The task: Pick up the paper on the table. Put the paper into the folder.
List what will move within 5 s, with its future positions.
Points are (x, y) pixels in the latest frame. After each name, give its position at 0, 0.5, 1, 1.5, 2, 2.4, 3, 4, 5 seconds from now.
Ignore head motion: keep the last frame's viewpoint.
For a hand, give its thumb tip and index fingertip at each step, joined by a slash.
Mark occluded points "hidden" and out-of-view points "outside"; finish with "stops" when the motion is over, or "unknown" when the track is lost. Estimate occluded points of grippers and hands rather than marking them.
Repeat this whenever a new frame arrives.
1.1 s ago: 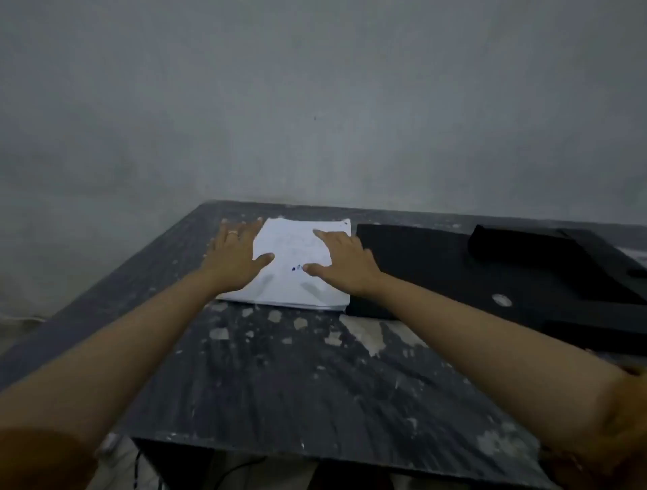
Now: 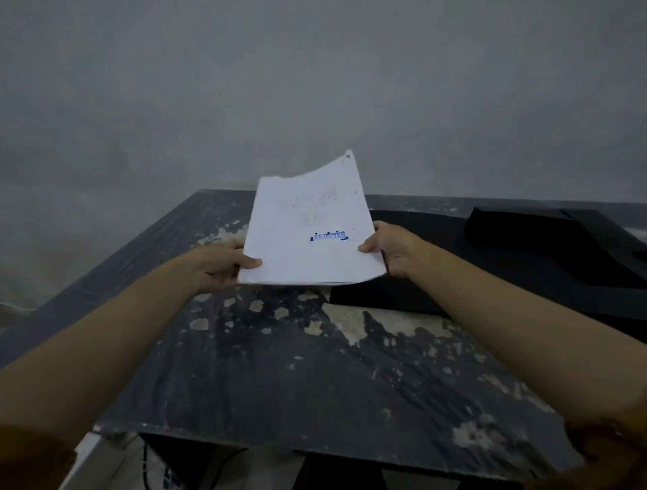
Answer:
stack of white paper with blue stamp: (309, 222) (415, 181) (408, 183) (409, 221) (404, 259) (428, 259) (474, 261) (511, 263) (506, 264)
black box folder: (490, 265) (490, 265) (490, 265) (490, 265) (490, 265) (490, 265) (490, 265) (490, 265) (424, 276)
left hand: (260, 264)/(265, 247) (357, 229)/(343, 206) (354, 224)/(344, 204) (360, 237)/(345, 225) (352, 266)/(347, 255) (369, 261)/(367, 250) (421, 266)/(422, 256) (454, 271)/(453, 260) (466, 273)/(463, 277)
right hand: (363, 254)/(354, 233) (457, 230)/(453, 197) (451, 238)/(444, 218) (453, 258)/(447, 246) (466, 263)/(457, 254) (493, 262)/(498, 269) (546, 275)/(562, 276) (614, 272)/(607, 256) (549, 273)/(542, 265)

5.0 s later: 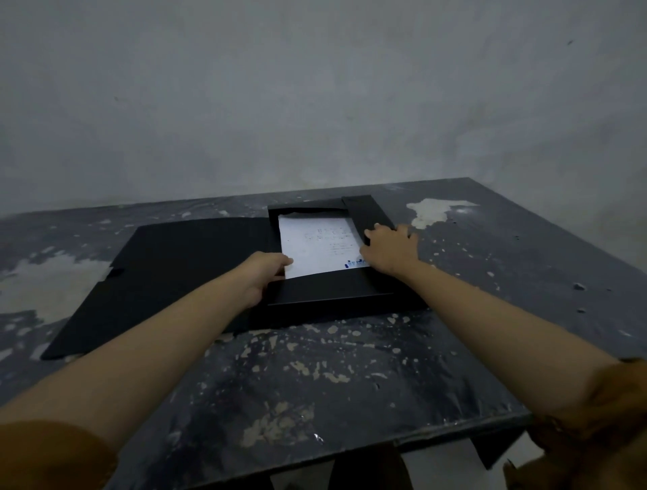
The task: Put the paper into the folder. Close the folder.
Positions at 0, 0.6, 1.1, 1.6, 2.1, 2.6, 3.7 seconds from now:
black box folder: (265, 271) (251, 276) (245, 277) (246, 271) (308, 260) (349, 250) (345, 253)
left hand: (292, 262)/(296, 265) (254, 293)/(213, 287) (226, 334)/(195, 330) (202, 305)/(192, 294) (265, 275)/(262, 258) (304, 286)/(314, 274) (302, 239)/(284, 230)
right hand: (369, 248)/(369, 241) (242, 256)/(209, 246) (165, 305)/(113, 341) (182, 269)/(168, 282) (286, 214)/(286, 222) (369, 271)/(357, 256) (398, 229)/(396, 235)

